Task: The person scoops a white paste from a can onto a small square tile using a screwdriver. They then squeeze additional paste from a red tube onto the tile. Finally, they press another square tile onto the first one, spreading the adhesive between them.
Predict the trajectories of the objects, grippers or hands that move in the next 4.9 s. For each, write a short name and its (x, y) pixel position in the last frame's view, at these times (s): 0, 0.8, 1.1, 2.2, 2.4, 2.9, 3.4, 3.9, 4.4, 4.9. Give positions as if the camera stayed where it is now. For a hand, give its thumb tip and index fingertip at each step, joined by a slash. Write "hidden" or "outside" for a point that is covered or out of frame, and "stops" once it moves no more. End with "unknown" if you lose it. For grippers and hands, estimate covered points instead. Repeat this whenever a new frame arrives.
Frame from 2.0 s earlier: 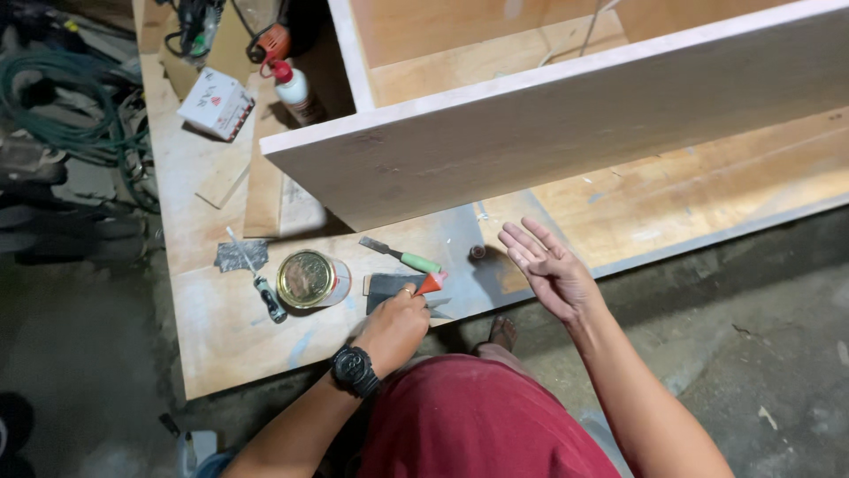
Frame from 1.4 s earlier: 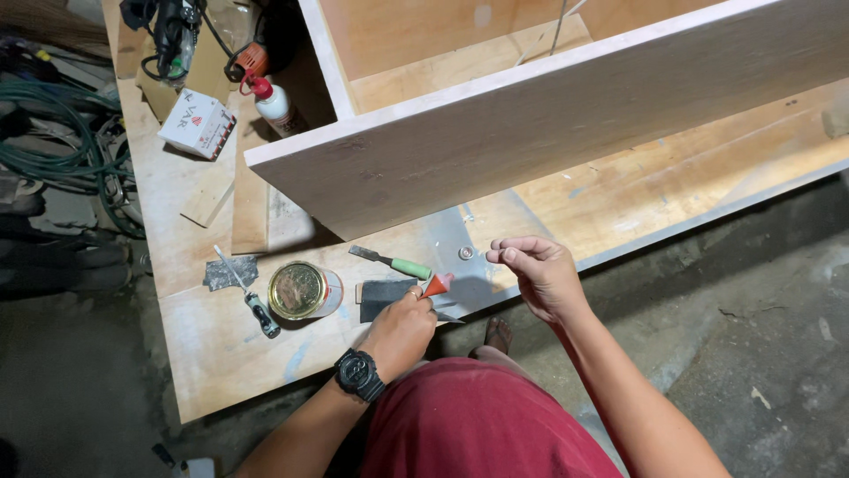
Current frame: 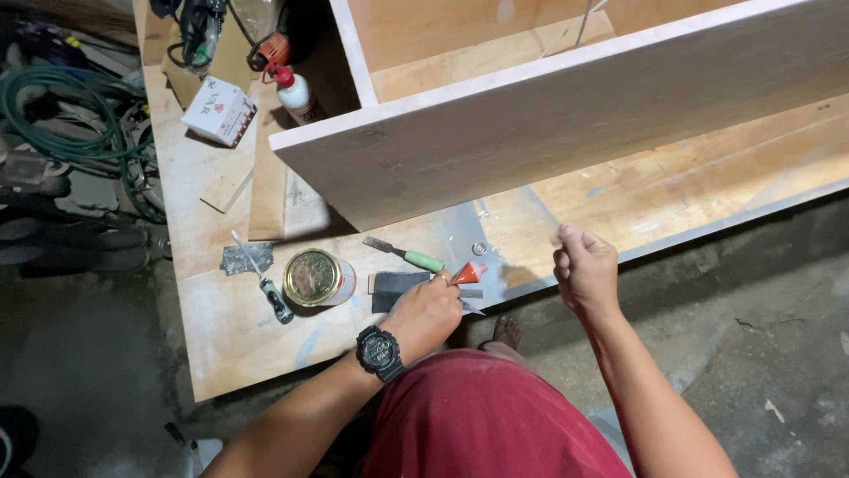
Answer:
red paste tube: (466, 275) (457, 287) (556, 205) (536, 232) (534, 230) (535, 227) (533, 233) (538, 233) (544, 231) (534, 234)
square metal tile with white paste: (468, 303) (438, 296) (425, 293) (429, 286) (433, 281) (444, 280) (454, 283) (457, 281) (462, 289) (466, 292)
dark square metal tile: hidden hidden (414, 279) (447, 248) (451, 245) (461, 243) (468, 248) (468, 244) (473, 246) (479, 248)
left hand: (454, 303)/(451, 314) (451, 311)/(444, 324) (419, 303)/(423, 301) (438, 286)/(446, 285) (442, 282)/(449, 281) (450, 280)/(457, 279) (452, 280)/(461, 279) (451, 278)/(461, 287) (451, 286)/(459, 295) (450, 286)/(454, 296)
right hand: (562, 224)/(554, 238) (466, 294)/(466, 289) (558, 217)/(551, 208) (536, 221)/(507, 221) (528, 227)/(506, 218) (524, 229)/(507, 213) (517, 228)/(507, 221) (522, 236)/(518, 218) (532, 229)/(516, 225) (522, 236)/(512, 248)

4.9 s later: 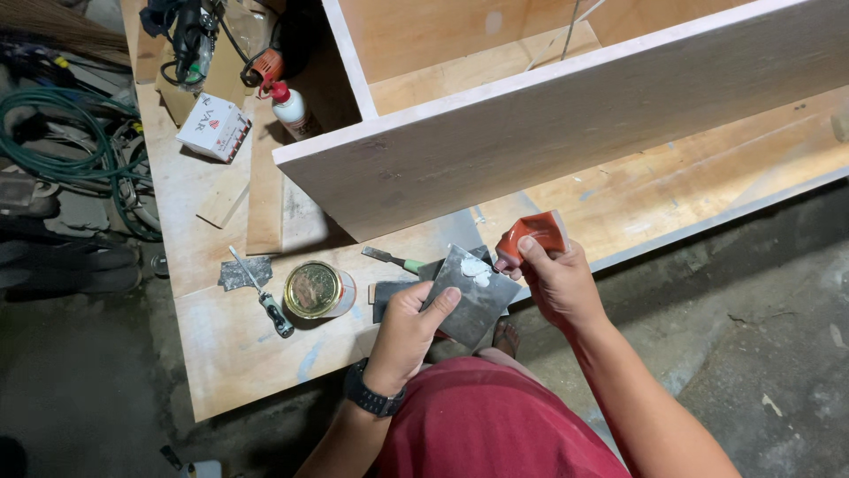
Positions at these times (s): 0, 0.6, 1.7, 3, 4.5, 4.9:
red paste tube: (531, 238) (531, 239) (533, 244) (516, 250) (538, 232) (477, 252)
square metal tile with white paste: (471, 295) (473, 299) (480, 301) (472, 302) (453, 300) (408, 297)
dark square metal tile: (478, 254) (482, 257) (488, 260) (480, 261) (446, 261) (401, 257)
left hand: (451, 292)/(454, 302) (457, 292)/(461, 303) (470, 293)/(473, 301) (451, 298)/(457, 301) (438, 298)/(446, 297) (393, 297)/(404, 290)
right hand: (519, 239)/(510, 252) (519, 238)/(513, 250) (521, 238)/(515, 254) (513, 247)/(505, 253) (532, 236)/(528, 241) (480, 252)/(480, 257)

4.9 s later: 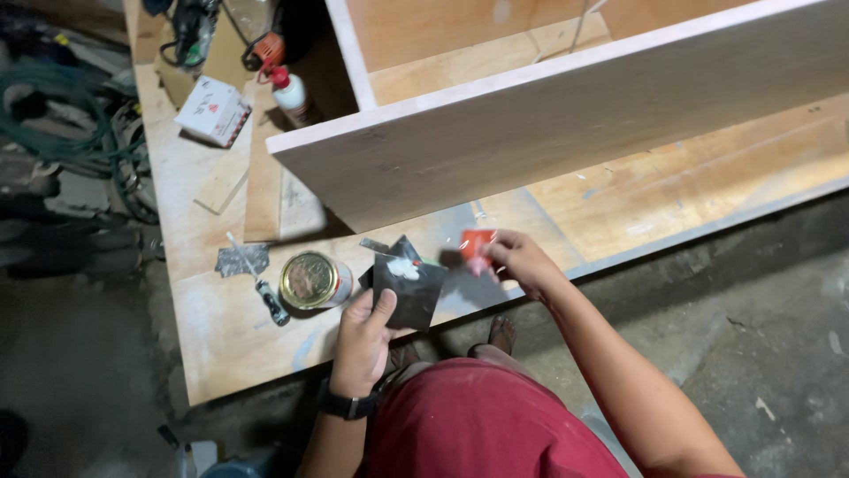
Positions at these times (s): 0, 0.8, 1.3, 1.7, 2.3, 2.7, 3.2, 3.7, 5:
red paste tube: (478, 247) (435, 303) (424, 313) (417, 304) (417, 300) (415, 297) (421, 295) (425, 296) (479, 240)
small clear tube cap: (475, 250) (475, 250) (473, 250) (469, 297) (443, 306) (440, 306) (448, 305) (452, 303) hidden
square metal tile with white paste: (406, 291) (408, 247) (396, 256) (383, 256) (375, 253) (373, 250) (379, 247) (384, 247) (452, 313)
dark square metal tile: (401, 250) (374, 242) hidden hidden hidden hidden hidden hidden (443, 263)
left hand: (391, 290)/(402, 284) (395, 250)/(407, 253) (384, 256)/(396, 260) (369, 255)/(377, 257) (364, 255)/(370, 256) (361, 253)/(366, 258) (368, 249)/(375, 251) (372, 248)/(381, 252) (439, 298)/(445, 308)
right hand: (481, 247)/(481, 252) (448, 282)/(449, 291) (475, 258)/(468, 240) (470, 299)/(462, 287) (448, 316)/(447, 305) (439, 316)/(441, 307) (445, 311)/(447, 297) (451, 292)/(454, 321) (474, 274)/(460, 265)

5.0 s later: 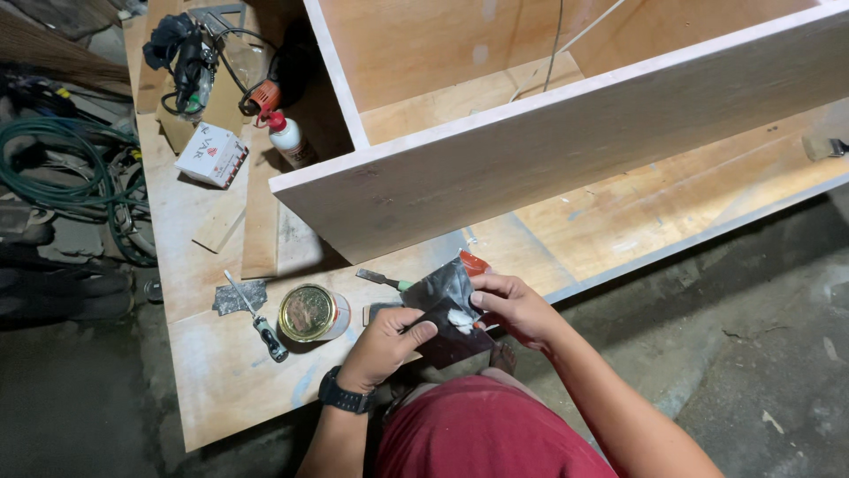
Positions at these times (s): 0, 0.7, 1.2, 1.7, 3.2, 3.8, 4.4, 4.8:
square metal tile with white paste: (451, 336) (481, 346) (564, 347) (589, 323) (604, 314) (631, 301) (611, 304) (570, 270)
dark square metal tile: (439, 288) (481, 296) (572, 303) (583, 275) (600, 273) (621, 252) (619, 254) (663, 282)
left hand: (438, 322)/(443, 332) (468, 332)/(465, 341) (560, 340)/(552, 345) (579, 312)/(575, 320) (594, 304)/(595, 310) (620, 288)/(620, 295) (604, 291)/(596, 306) (558, 254)/(562, 269)
right hand: (470, 297)/(456, 289) (496, 269)/(502, 291) (587, 279)/(577, 279) (610, 299)/(610, 302) (623, 261)/(618, 265) (654, 273)/(656, 283) (637, 286)/(629, 294) (665, 286)/(671, 260)

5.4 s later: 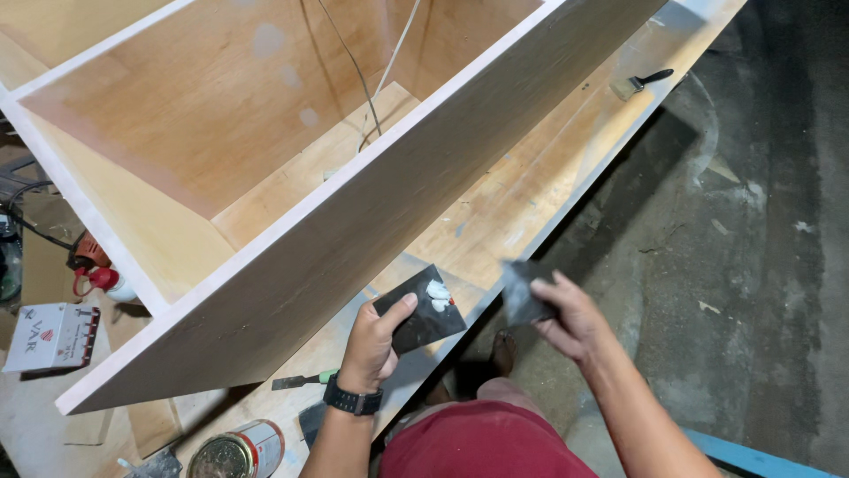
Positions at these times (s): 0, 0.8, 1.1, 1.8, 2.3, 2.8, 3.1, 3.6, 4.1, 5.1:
square metal tile with white paste: (421, 309) (442, 322) (445, 328) (444, 334) (434, 319) (433, 295) (444, 300) (453, 297) (458, 298) (480, 312)
dark square metal tile: (527, 292) (511, 291) (492, 295) (489, 312) (483, 334) (487, 309) (484, 306) (491, 297) (498, 292) (512, 270)
left hand: (417, 296)/(423, 294) (441, 303)/(448, 299) (444, 302)/(450, 304) (443, 311)/(451, 309) (433, 299)/(437, 297) (430, 281)/(434, 279) (437, 287)/(447, 287) (447, 283)/(456, 277) (455, 282)/(458, 273) (473, 292)/(477, 284)
right hand: (530, 285)/(533, 267) (507, 284)/(503, 271) (492, 290)/(490, 280) (489, 307)/(478, 294) (476, 331)/(467, 321) (504, 325)/(489, 307) (504, 347)/(488, 324) (498, 339)/(492, 308) (507, 322)/(492, 299) (503, 308)/(498, 278)

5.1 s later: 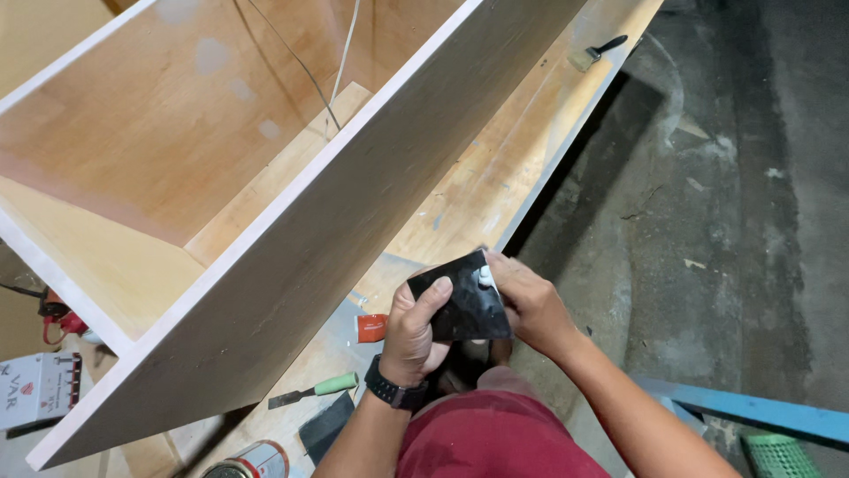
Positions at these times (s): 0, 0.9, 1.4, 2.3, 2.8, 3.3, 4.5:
square metal tile with white paste: (459, 299) (446, 313) (445, 310) (442, 297) (442, 301) (436, 301) (429, 304)
dark square metal tile: (487, 254) (513, 283) (506, 303) (493, 291) (489, 292) (486, 299) (473, 302)
left hand: (450, 280)/(453, 271) (445, 302)/(446, 293) (442, 302)/(446, 296) (440, 291)/(437, 281) (438, 295)/(435, 286) (434, 294)/(431, 286) (426, 296)/(423, 286)
right hand: (483, 292)/(474, 264) (520, 276)/(516, 262) (509, 297)/(508, 284) (518, 302)/(480, 298) (507, 307)/(473, 307) (505, 310)/(471, 311) (488, 320)/(456, 318)

